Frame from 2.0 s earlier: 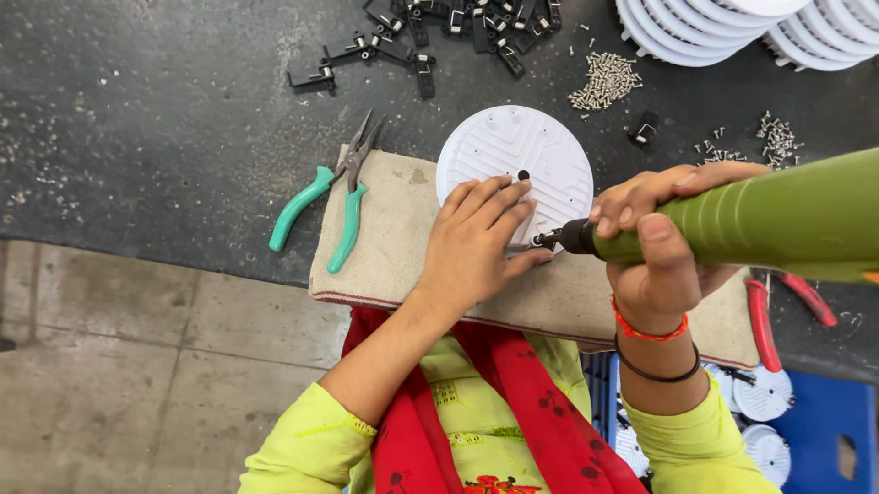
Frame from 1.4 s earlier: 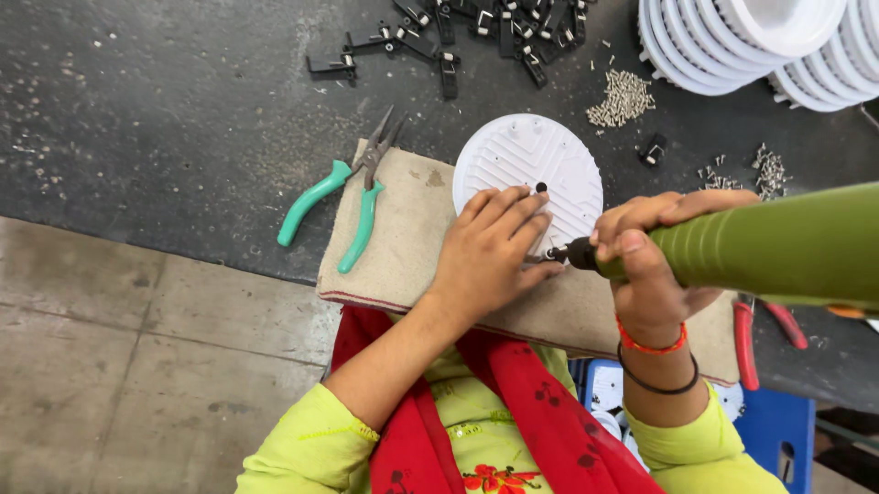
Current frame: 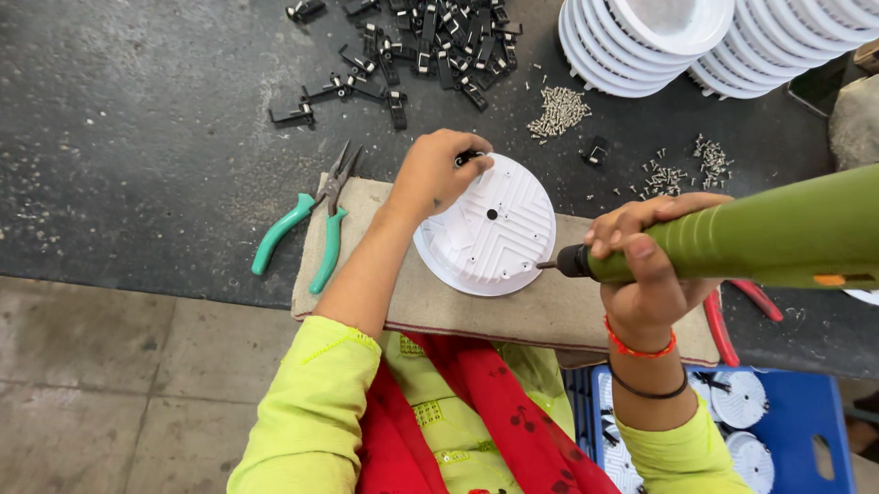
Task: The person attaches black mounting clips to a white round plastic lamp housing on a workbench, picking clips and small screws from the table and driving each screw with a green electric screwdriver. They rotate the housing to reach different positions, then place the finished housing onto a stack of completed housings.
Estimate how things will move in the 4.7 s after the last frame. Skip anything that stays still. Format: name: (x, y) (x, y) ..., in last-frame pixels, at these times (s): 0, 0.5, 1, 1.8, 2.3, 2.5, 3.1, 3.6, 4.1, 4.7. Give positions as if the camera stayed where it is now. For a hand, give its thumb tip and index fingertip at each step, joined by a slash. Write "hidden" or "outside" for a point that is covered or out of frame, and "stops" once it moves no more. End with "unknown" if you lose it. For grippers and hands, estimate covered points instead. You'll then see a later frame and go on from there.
green electric screwdriver: (735, 240) (691, 243) (669, 249) (785, 163) stops
black mounting clip: (397, 108) (385, 98) (428, 122) (435, 228) (492, 284) (496, 288) (495, 290) (490, 291) (511, 305) (517, 270)
left hand: (488, 163)/(486, 150) (419, 124)/(404, 93) (438, 143)/(433, 120) (442, 218)/(435, 200) (484, 288)/(487, 273) (482, 292)/(486, 277) (477, 302)/(481, 287) (473, 296)/(465, 297) (494, 291)/(503, 300) (511, 261)/(487, 245)
right hand: (640, 235)/(667, 213) (605, 239)/(637, 220) (584, 251)/(613, 230) (534, 270)/(546, 251) (516, 288)/(510, 273) (514, 295)/(510, 280) (514, 297)/(512, 284) (510, 296)/(502, 290) (525, 313)/(509, 314) (503, 286)/(521, 292)

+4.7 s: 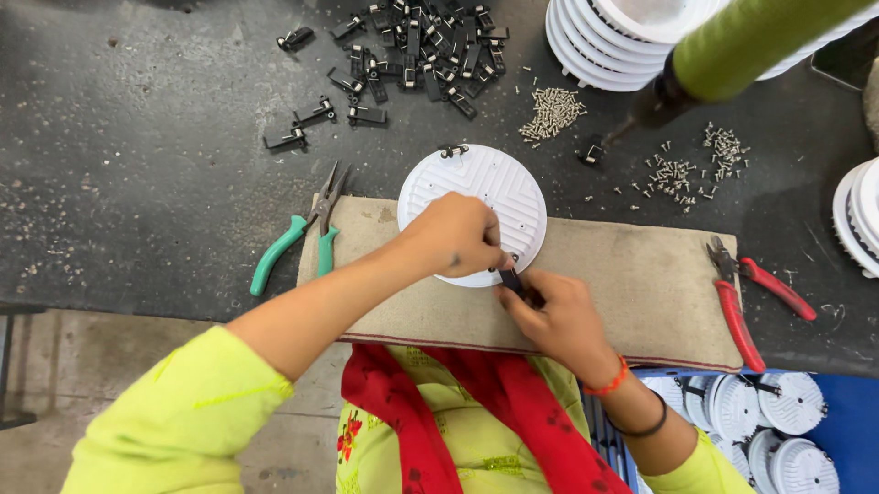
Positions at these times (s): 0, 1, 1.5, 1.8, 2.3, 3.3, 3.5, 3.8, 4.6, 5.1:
left hand: (507, 269)/(484, 254) (504, 268)/(493, 266) (504, 270)/(489, 271) (505, 262)/(489, 262) (503, 280)/(486, 280) (501, 281)/(491, 279) stops
right hand: (502, 294)/(522, 300) (629, 191)/(625, 183) (600, 206)/(595, 193) (662, 169)/(659, 156) (533, 147)/(540, 138) (538, 153)/(531, 142) (524, 156)/(522, 138) (522, 152)/(522, 143) (525, 274)/(523, 261) (535, 278)/(521, 264)

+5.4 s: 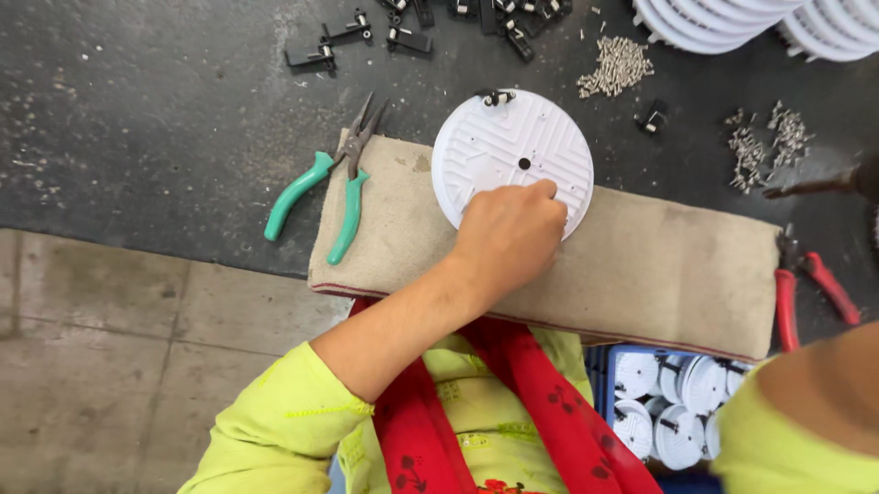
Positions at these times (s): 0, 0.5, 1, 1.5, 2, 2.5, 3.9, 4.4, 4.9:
green electric screwdriver: (862, 178) (745, 213) (744, 226) (745, 226) (777, 182) outside outside outside outside
left hand: (544, 229)/(540, 231) (547, 227)/(543, 234) (548, 226)/(543, 232) (549, 229)/(547, 238) (542, 249)/(539, 185) (555, 252)/(535, 163) (550, 248)/(540, 167) (545, 245)/(540, 167) (561, 247)/(536, 165)

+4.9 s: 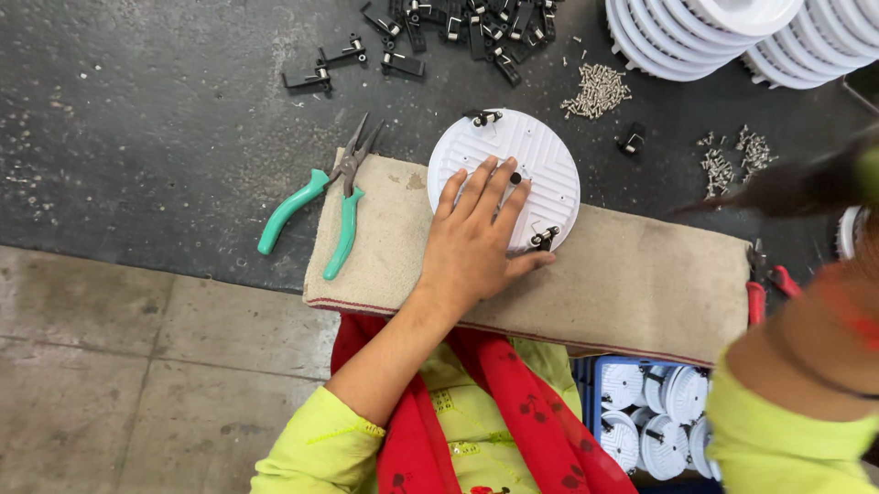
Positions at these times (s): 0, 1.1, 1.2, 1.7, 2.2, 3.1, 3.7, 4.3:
white round lamp housing: (504, 184) (504, 184) (504, 184) (504, 184) (512, 258) (617, 309) outside outside
green electric screwdriver: (838, 181) (721, 249) (722, 250) (735, 211) (856, 189) outside stops
black mounting clip: (483, 118) (483, 118) (483, 118) (483, 118) (535, 189) hidden hidden hidden
black mounting clip: (544, 239) (544, 239) (544, 239) (544, 239) (516, 325) hidden hidden hidden
left hand: (548, 260)/(524, 183) (549, 262)/(525, 181) (550, 261)/(525, 181) (549, 259)/(524, 186) (506, 345)/(540, 316) (556, 264)/(562, 228) (594, 77)/(604, 56) (659, 48)/(699, 18)
right hand: (849, 210)/(875, 183) (638, 223)/(675, 203) (634, 225)/(673, 200) (630, 214)/(659, 194) (854, 186)/(856, 173) (695, 294)/(706, 259) outside outside

